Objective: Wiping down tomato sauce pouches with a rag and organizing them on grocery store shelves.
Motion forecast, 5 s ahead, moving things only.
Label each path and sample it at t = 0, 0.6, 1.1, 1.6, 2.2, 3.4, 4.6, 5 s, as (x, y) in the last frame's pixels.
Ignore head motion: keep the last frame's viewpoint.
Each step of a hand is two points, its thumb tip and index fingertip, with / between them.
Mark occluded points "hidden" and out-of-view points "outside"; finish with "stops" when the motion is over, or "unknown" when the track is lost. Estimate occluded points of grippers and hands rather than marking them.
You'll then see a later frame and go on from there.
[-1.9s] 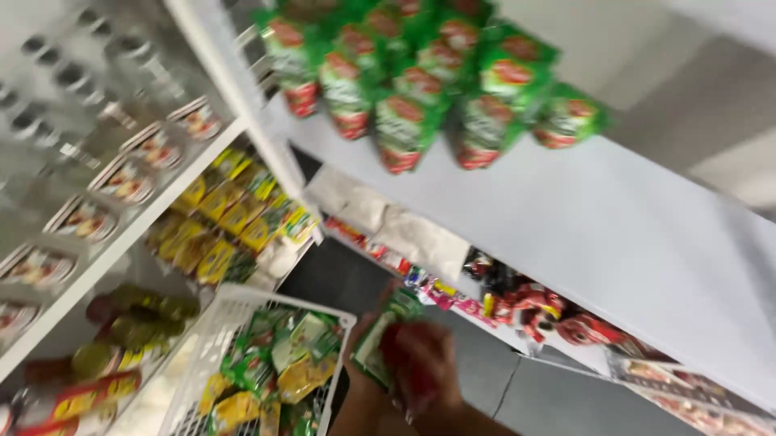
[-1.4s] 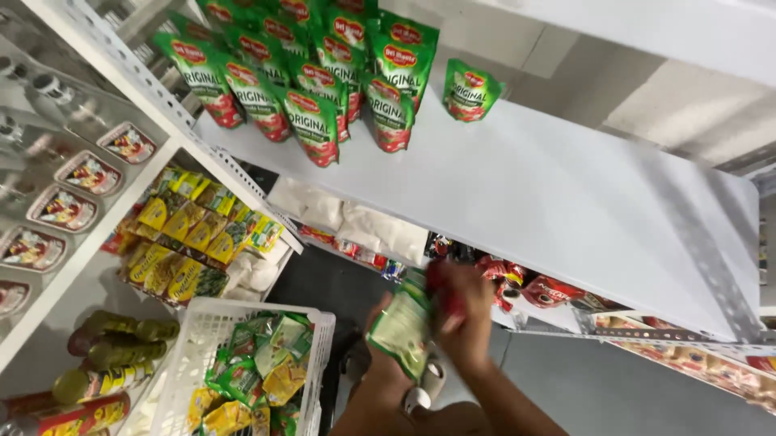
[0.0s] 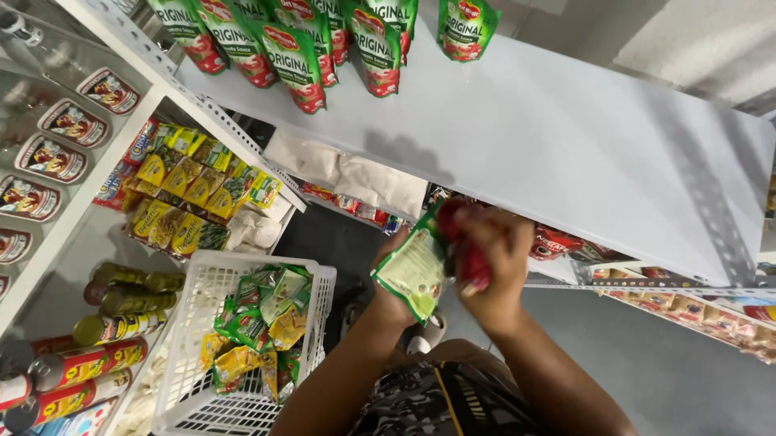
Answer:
dark red rag: (466, 248) (427, 284) (431, 306) (452, 299) (463, 271) (434, 266) (441, 295) (445, 299)
green tomato sauce pouch: (415, 265) (447, 231) (401, 250) (408, 272) (413, 278) (405, 286) (413, 278) (413, 288)
left hand: (390, 221)/(442, 203) (393, 221)/(423, 205) (351, 215)/(400, 177) (362, 234)/(445, 196) (400, 241)/(454, 208) (383, 265)/(418, 245) (395, 249)/(432, 226) (407, 244)/(434, 236)
right hand: (455, 246)/(458, 215) (412, 282)/(409, 251) (414, 305)/(410, 281) (445, 319)/(435, 268) (454, 287)/(455, 234) (427, 278)/(427, 243) (429, 298)/(431, 277) (430, 292)/(435, 274)

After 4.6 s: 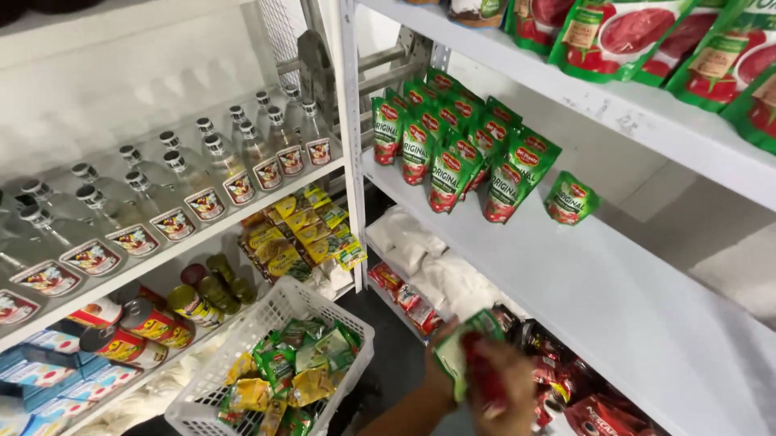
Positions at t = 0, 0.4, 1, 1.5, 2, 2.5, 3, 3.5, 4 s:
dark red rag: (483, 371) (483, 380) (451, 379) (485, 352) (470, 347) (505, 356) (543, 325) (471, 360) (479, 315)
green tomato sauce pouch: (461, 351) (452, 369) (455, 330) (477, 325) (453, 323) (468, 351) (477, 344) (492, 337) (456, 338)
left hand: (456, 321)/(492, 315) (462, 328)/(486, 332) (440, 317)/(463, 304) (459, 302)/(488, 297) (445, 308)/(454, 292) (463, 354)/(469, 323) (437, 344)/(466, 333) (462, 374)/(457, 333) (431, 322)/(458, 324)
right hand: (470, 373)/(481, 348) (471, 371)/(482, 353) (424, 401)/(445, 352) (470, 351)/(483, 323) (439, 377)/(463, 322) (477, 372)/(484, 336) (522, 321)/(550, 299) (433, 391)/(448, 351) (475, 334)/(472, 293)

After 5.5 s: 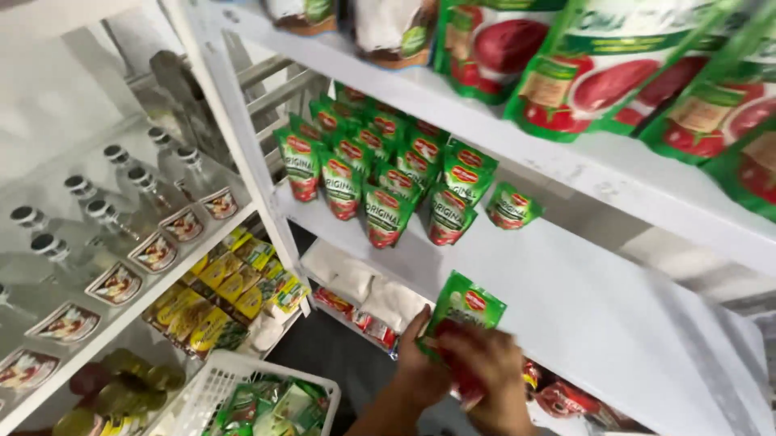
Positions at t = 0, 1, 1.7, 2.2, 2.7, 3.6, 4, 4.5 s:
dark red rag: (460, 360) (408, 402) outside (388, 421) (429, 362) (507, 356) (541, 362) (564, 267)
green tomato sauce pouch: (462, 315) (363, 383) (316, 394) (309, 374) (374, 353) (479, 346) (529, 331) (569, 237)
left hand: (427, 309)/(454, 318) (364, 367)/(396, 359) (354, 369)/(396, 374) (332, 346)/(388, 360) (349, 333)/(403, 337) (408, 324)/(458, 337) (467, 346)/(489, 304) (506, 261)/(496, 228)
right hand: (448, 372)/(439, 339) (394, 416)/(385, 392) outside/(359, 425) outside/(365, 405) (427, 381)/(416, 349) (503, 380)/(493, 330) (538, 341)/(524, 325) (550, 257)/(555, 246)

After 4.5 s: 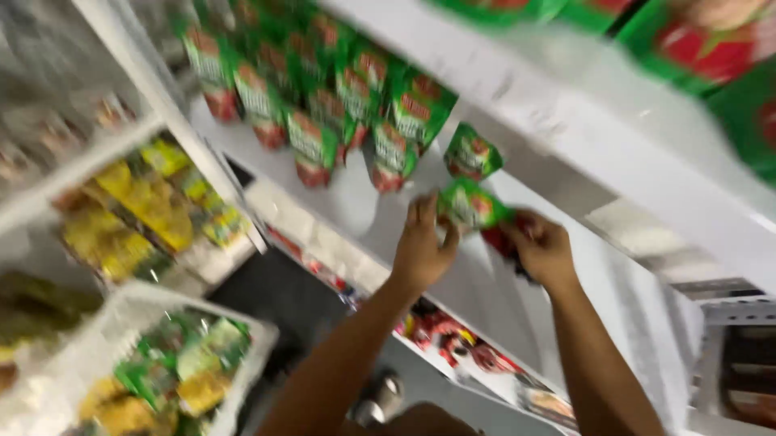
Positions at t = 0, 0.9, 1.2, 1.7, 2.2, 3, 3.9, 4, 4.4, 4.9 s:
dark red rag: (510, 242) (517, 215) (512, 219) (507, 226) (258, 394) (195, 421) (225, 370) (243, 389) (366, 413) outside
green tomato sauce pouch: (470, 207) (442, 172) (442, 174) (473, 183) stops
green tomato sauce pouch: hidden hidden hidden hidden hidden (169, 403) (208, 385) (225, 392) (347, 400) (395, 353)
left hand: (447, 229)/(440, 191) (465, 207)/(440, 167) (464, 211)/(440, 173) (444, 226)/(421, 200) outside/(265, 432) (177, 417)/(168, 426) (190, 398)/(201, 362) (208, 403)/(221, 359) (332, 404)/(355, 364) (337, 352)/(388, 346)
right hand: (496, 230)/(505, 219) (495, 204)/(498, 195) (488, 208)/(498, 189) (493, 211)/(491, 201) (281, 410)/(241, 390) (174, 416)/(196, 394) (223, 385)/(222, 345) (233, 412)/(245, 360) (353, 411)/(361, 378) outside

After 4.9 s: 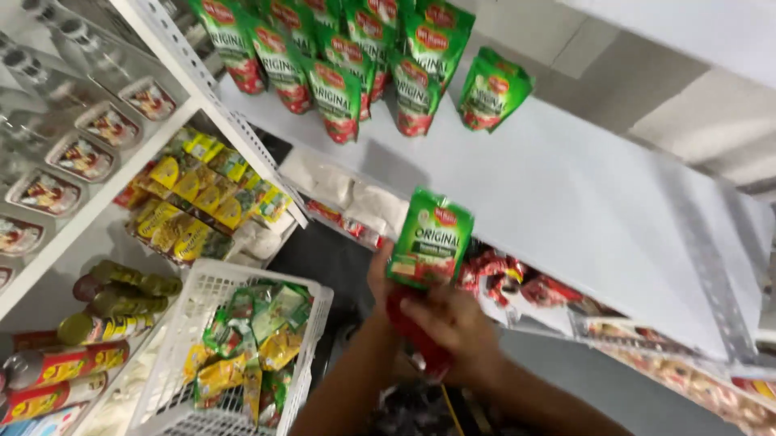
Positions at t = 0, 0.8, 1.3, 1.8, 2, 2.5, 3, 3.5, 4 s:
dark red rag: (418, 329) (452, 272) (417, 266) (374, 276) (401, 239) (347, 283) (348, 303) (357, 270) (347, 263)
green tomato sauce pouch: (432, 240) (421, 272) (396, 278) (364, 245) (371, 259) (364, 228) (346, 254) (335, 290) (344, 303)
left hand: (388, 245)/(425, 235) (384, 252)/(430, 267) (362, 255)/(412, 263) (317, 240)/(373, 237) (325, 242)/(377, 234) (316, 221)/(366, 217) (297, 256)/(340, 243) (298, 265)/(335, 271) (309, 276)/(347, 269)
right hand: (414, 335)/(407, 303) (444, 273)/(453, 244) (402, 258)/(395, 230) (380, 292)/(363, 240) (396, 246)/(394, 213) (353, 295)/(324, 252) (342, 325)/(329, 277) (336, 282)/(346, 245) (327, 272)/(334, 241)

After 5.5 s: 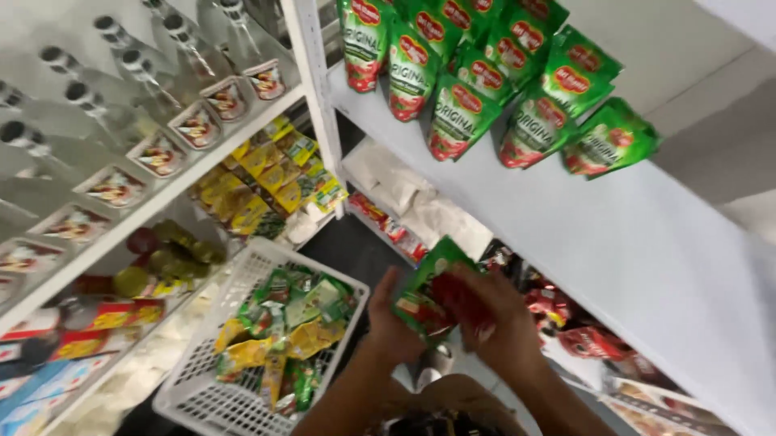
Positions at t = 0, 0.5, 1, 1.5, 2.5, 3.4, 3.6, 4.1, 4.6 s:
dark red rag: (463, 304) (465, 298) (444, 339) (523, 323) (535, 333) (565, 307) (574, 312) (470, 367) (445, 377)
green tomato sauce pouch: (433, 289) (433, 299) (449, 275) (483, 310) (510, 294) (498, 301) (505, 312) (467, 298) (457, 296)
left hand: (391, 272)/(440, 277) (396, 274)/(448, 280) (400, 265)/(444, 284) (451, 282)/(498, 293) (473, 261)/(513, 294) (472, 295)/(490, 269) (485, 304)/(499, 276) (444, 259)/(482, 243) (424, 260)/(473, 231)
right hand: (456, 310)/(455, 270) (456, 313)/(459, 271) (438, 358)/(428, 310) (503, 325)/(514, 288) (521, 338)/(528, 293) (566, 293)/(561, 284) (537, 310)/(546, 288) (451, 364)/(452, 335) (433, 371)/(425, 341)

